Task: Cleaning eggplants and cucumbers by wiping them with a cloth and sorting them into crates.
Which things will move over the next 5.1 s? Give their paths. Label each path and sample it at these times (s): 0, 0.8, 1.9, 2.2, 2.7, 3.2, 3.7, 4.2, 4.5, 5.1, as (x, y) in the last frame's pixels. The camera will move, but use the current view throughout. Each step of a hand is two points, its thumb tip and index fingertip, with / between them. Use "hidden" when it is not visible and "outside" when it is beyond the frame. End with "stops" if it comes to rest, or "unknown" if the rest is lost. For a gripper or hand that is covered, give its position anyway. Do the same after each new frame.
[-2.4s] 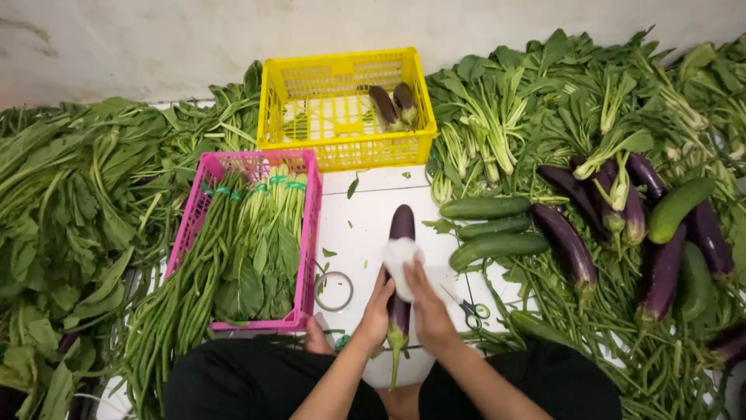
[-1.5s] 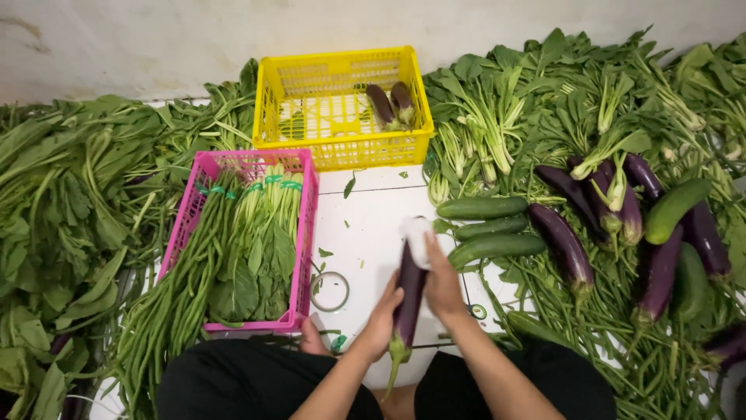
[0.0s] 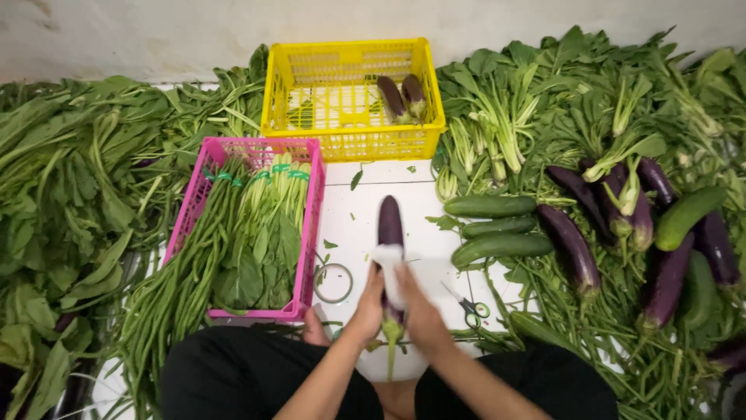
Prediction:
long purple eggplant: (390, 266) (448, 306) (447, 310) (438, 301) (430, 298) (418, 296) (418, 287) (411, 273) (404, 270) (412, 276)
white wiping cloth: (390, 268) (474, 231) (507, 251) (459, 257) (446, 243) (432, 245) (419, 235) (407, 247) (403, 249) (418, 235)
left hand: (382, 273)/(389, 256) (433, 312)/(437, 289) (425, 310)/(442, 300) (414, 301)/(439, 302) (415, 300)/(424, 288) (414, 299)/(413, 273) (405, 292)/(409, 271) (400, 280)/(402, 262) (394, 279)/(401, 262) (403, 283)/(405, 263)
right hand: (404, 274)/(399, 263) (487, 245)/(479, 232) (517, 236)/(507, 235) (494, 237)/(477, 230) (450, 251)/(444, 227) (416, 265)/(414, 237) (429, 267)/(425, 227) (419, 283)/(417, 247) (411, 280)/(414, 244) (428, 267)/(426, 233)

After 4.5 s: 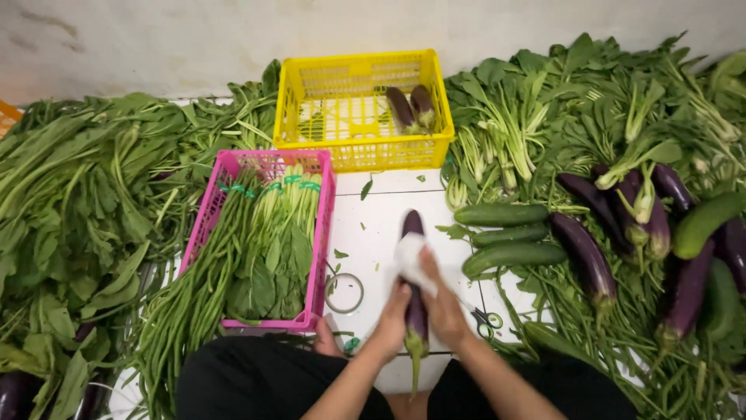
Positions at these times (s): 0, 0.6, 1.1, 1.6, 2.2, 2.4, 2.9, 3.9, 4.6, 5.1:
long purple eggplant: (414, 280) (422, 285) (424, 288) (421, 281) (404, 272) (414, 279) (403, 275) (451, 309) (457, 316) (428, 300)
white wiping cloth: (413, 259) (427, 245) (429, 242) (416, 275) (405, 289) (416, 266) (402, 300) (445, 277) (500, 248) (462, 251)
left hand: (404, 288)/(411, 271) (413, 293)/(415, 273) (415, 293)/(416, 273) (409, 290)/(414, 274) (396, 286)/(402, 273) (405, 287)/(406, 269) (406, 291)/(405, 273) (427, 314)/(450, 327) (432, 317)/(456, 310) (413, 297)/(431, 306)
right hand: (421, 290)/(423, 254) (438, 277)/(435, 243) (440, 273)/(435, 239) (426, 279)/(421, 246) (419, 338)/(407, 293) (425, 306)/(423, 266) (412, 344)/(399, 301) (486, 253)/(472, 262) (526, 242)/(501, 233) (429, 298)/(419, 277)

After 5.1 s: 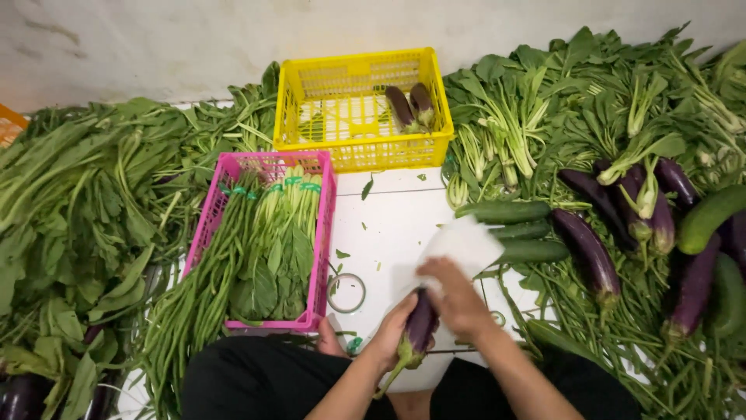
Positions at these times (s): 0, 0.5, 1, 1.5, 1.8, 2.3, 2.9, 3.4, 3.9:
long purple eggplant: (428, 297) (418, 285) (421, 286) (409, 276) (396, 265) (407, 266) (410, 271) (407, 269) (432, 281)
white wiping cloth: (462, 249) (434, 253) (434, 241) (408, 254) (397, 287) (408, 283) (421, 298) (412, 291) (447, 250)
left hand: (412, 295)/(431, 303) (398, 284)/(424, 299) (409, 295)/(418, 267) (397, 289)/(401, 267) (378, 285)/(397, 276) (391, 283)/(404, 264) (397, 288)/(400, 266) (394, 284)/(396, 260) (419, 297)/(422, 269)
right hand: (429, 295)/(419, 275) (427, 292)/(418, 257) (429, 276)/(423, 240) (420, 279)/(419, 243) (410, 330)/(403, 292) (419, 323)/(414, 279) (432, 334)/(417, 288) (433, 325)/(421, 276) (457, 283)/(455, 241)

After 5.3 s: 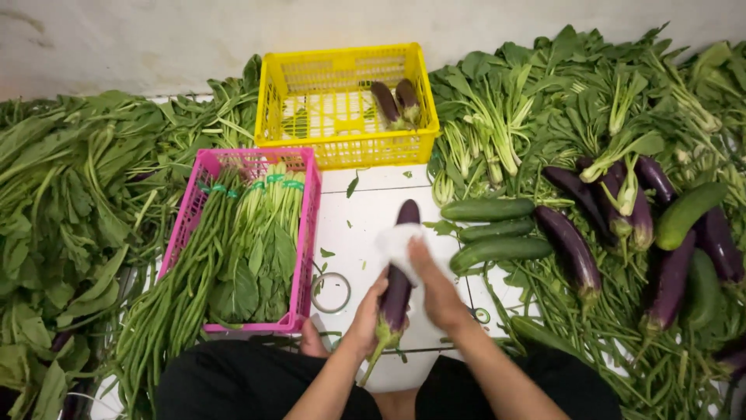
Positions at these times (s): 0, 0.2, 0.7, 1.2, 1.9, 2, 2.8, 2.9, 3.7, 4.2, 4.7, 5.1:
long purple eggplant: (400, 272) (394, 271) (411, 291) (429, 305) (428, 306) (428, 304) (428, 297) (417, 289) (385, 261) (383, 260) (393, 260) (403, 267)
white wiping cloth: (400, 249) (414, 251) (434, 230) (452, 244) (458, 248) (461, 251) (470, 236) (454, 226) (385, 272) (382, 295) (386, 295) (404, 287)
left hand: (383, 282)/(395, 263) (378, 276)/(398, 282) (394, 294)/(416, 274) (407, 311)/(429, 294) (405, 312)/(433, 293) (406, 310)/(434, 289) (405, 304)/(429, 283) (400, 294)/(415, 272) (384, 292)/(396, 288) (378, 290)/(387, 281) (379, 292)/(394, 290) (396, 288)/(400, 265)
right hand: (421, 253)/(413, 239) (415, 293)/(398, 267) (444, 248)/(436, 225) (485, 243)/(464, 228) (484, 240)/(462, 226) (476, 237)/(456, 235) (479, 241)/(454, 227) (443, 254)/(423, 240) (387, 317)/(367, 287) (385, 335)/(370, 295) (390, 336)/(373, 298) (396, 319)/(386, 279)

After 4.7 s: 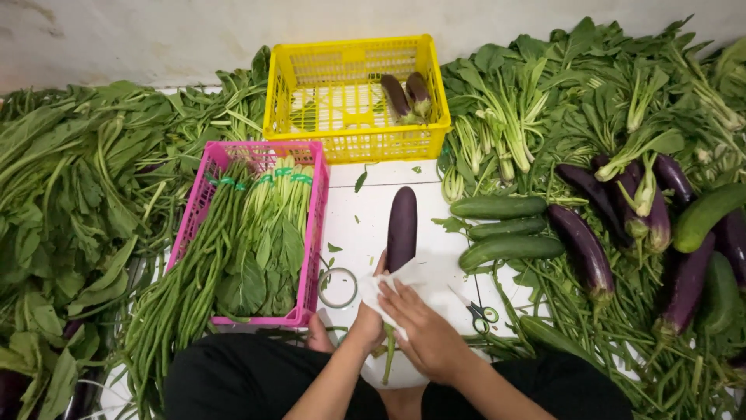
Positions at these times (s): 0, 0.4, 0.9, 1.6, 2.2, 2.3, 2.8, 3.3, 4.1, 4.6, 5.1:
long purple eggplant: (400, 257) (410, 264) (409, 265) (407, 274) (414, 274) (393, 266) (397, 264) (406, 270) (451, 304) (457, 304) (433, 297)
white wiping cloth: (393, 292) (411, 284) (415, 284) (401, 263) (436, 249) (411, 255) (427, 257) (431, 241) (451, 250) (476, 242) (460, 221)
left hand: (385, 288)/(401, 287) (403, 285)/(407, 262) (385, 289)/(399, 286) (391, 291)/(404, 277) (407, 288)/(408, 261) (386, 278)/(383, 256) (388, 280)/(387, 253) (397, 282)/(395, 256) (425, 321)/(440, 294) (428, 319)/(445, 295) (416, 309)/(426, 277)
right hand: (396, 332)/(380, 295) (402, 316)/(393, 276) (405, 320)/(391, 277) (399, 293)/(395, 258) (434, 265)/(431, 260) (408, 294)/(393, 287) (415, 291)/(403, 293) (428, 264)/(422, 278) (497, 237)/(478, 239) (513, 238)/(493, 232) (458, 253)/(463, 222)

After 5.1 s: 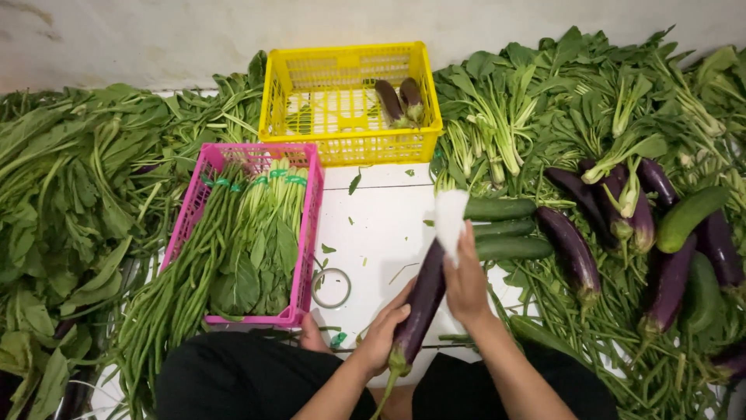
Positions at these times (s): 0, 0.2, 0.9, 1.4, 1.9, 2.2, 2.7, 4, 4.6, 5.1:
long purple eggplant: (425, 297) (407, 277) (409, 273) (436, 300) (447, 299) (445, 301) (450, 299) (385, 257) (387, 252) (401, 255)
white wiping cloth: (451, 222) (407, 259) (406, 246) (472, 247) (481, 239) (495, 259) (480, 251) (422, 288) (434, 306) (415, 343)
left hand: (408, 309)/(418, 278) (385, 296)/(399, 286) (395, 295)/(408, 286) (427, 316)/(427, 285) (431, 319)/(418, 276) (427, 322)/(417, 277) (428, 319)/(417, 275) (376, 276)/(372, 257) (378, 270)/(373, 251) (397, 275)/(389, 256)
right hand: (450, 254)/(454, 223) (393, 310)/(384, 279) (403, 291)/(393, 261) (434, 272)/(429, 272) (456, 258)/(464, 271) (455, 258)/(466, 274) (494, 242)/(492, 261) (398, 312)/(406, 329) (418, 315)/(422, 330) (437, 285)/(437, 282)

